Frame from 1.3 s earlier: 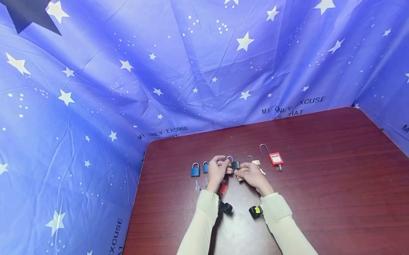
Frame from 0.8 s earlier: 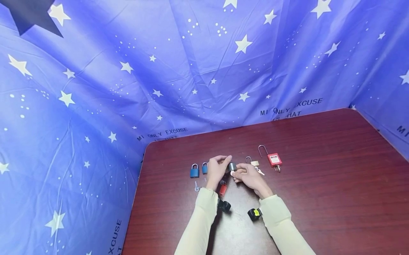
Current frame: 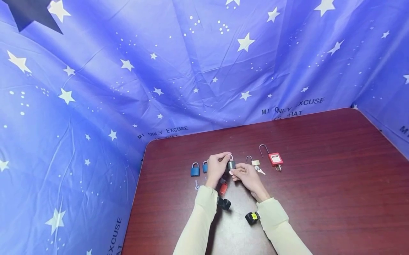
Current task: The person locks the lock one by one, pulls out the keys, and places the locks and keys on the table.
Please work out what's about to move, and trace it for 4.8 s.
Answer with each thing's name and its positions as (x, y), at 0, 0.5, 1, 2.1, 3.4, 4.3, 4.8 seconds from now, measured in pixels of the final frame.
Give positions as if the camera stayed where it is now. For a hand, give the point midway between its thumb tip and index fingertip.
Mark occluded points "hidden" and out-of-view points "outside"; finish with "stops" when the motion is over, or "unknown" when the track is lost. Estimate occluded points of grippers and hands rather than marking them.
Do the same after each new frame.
single silver key: (232, 171) (233, 169) hidden hidden (234, 167) (237, 173) (239, 180)
right hand: (237, 170) (237, 166) (238, 165) (239, 160) (240, 169) (245, 176) (248, 182)

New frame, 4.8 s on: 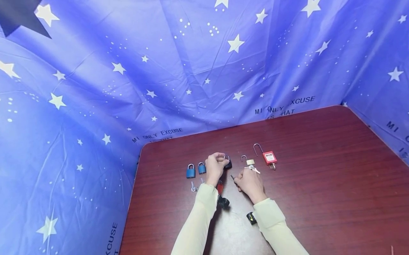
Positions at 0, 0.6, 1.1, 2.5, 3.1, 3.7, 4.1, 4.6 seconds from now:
brass padlock: (250, 162) (250, 162) (250, 162) (248, 164) (247, 164) (244, 166) stops
small bunch of silver keys: (254, 169) (254, 169) hidden hidden (246, 170) (247, 172) (246, 174) (247, 176)
left hand: (233, 158) (233, 160) (235, 158) (252, 164) (246, 159) (245, 159) stops
right hand: (243, 182) (242, 182) (248, 173) (255, 163) (253, 161) (252, 162) (251, 163) (248, 165)

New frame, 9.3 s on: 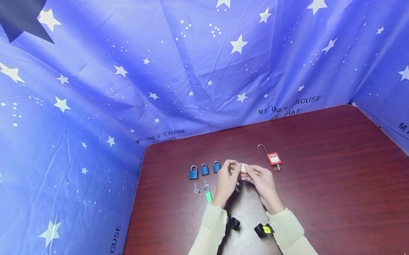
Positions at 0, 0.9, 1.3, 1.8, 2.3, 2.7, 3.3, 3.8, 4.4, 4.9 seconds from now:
brass padlock: (243, 168) (242, 165) (245, 166) (252, 170) (246, 165) (243, 162) (250, 166) (248, 163) stops
small bunch of silver keys: hidden (246, 171) (249, 172) (256, 176) (261, 175) (260, 175) (254, 177) (251, 176) (251, 183) (254, 183)
left hand: (246, 164) (248, 163) (251, 164) (257, 169) (253, 166) (249, 162) (255, 166) (253, 164) (249, 162) (254, 167)
right hand: (250, 167) (251, 168) (255, 170) (263, 175) (268, 176) (268, 176) (264, 178) (261, 177) stops

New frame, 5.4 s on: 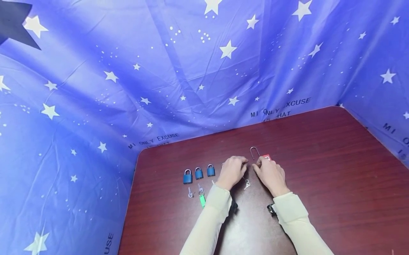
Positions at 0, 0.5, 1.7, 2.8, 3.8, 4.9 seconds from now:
red padlock: (265, 159) (266, 160) (256, 164) (254, 166) (256, 163) (258, 162)
left hand: (253, 163) (261, 164) (251, 150) (257, 157) (259, 155) (260, 152)
right hand: (262, 166) (274, 164) (262, 167) (258, 169) (265, 174) (270, 174)

